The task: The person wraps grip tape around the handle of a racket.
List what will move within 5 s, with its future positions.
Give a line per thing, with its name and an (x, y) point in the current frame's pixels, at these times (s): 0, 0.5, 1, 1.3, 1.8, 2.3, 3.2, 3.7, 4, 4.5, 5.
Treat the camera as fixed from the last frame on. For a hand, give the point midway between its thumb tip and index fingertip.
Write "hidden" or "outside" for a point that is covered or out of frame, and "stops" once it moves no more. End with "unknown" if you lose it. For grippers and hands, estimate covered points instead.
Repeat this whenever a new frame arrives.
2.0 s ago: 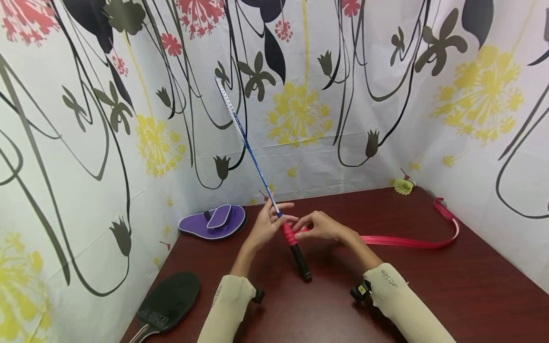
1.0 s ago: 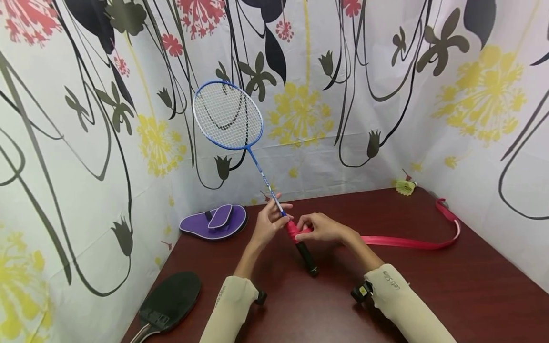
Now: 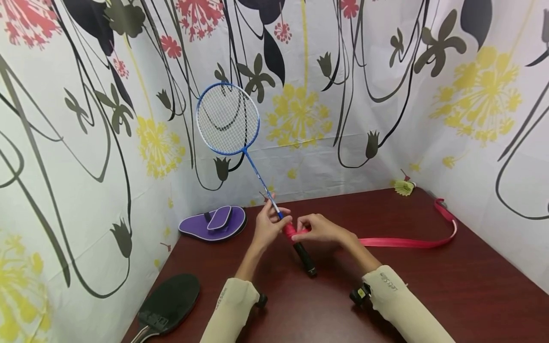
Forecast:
red grip tape: (399, 243) (397, 241) (396, 241) (395, 241) (393, 241) (392, 241) (390, 238) (388, 235) stops

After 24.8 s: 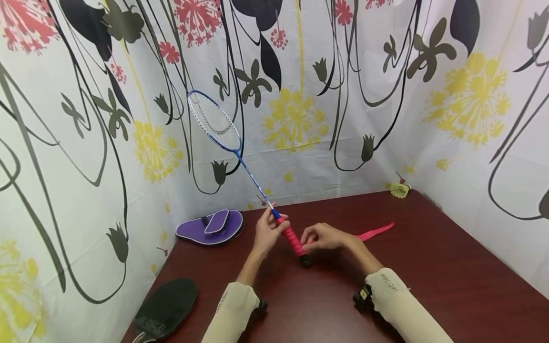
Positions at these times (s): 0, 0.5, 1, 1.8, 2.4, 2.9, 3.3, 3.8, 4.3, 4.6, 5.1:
blue badminton racket: (243, 163) (242, 161) (244, 159) (246, 157) (241, 160) (238, 162) (239, 162) (240, 162) (242, 157) (249, 152) (246, 154)

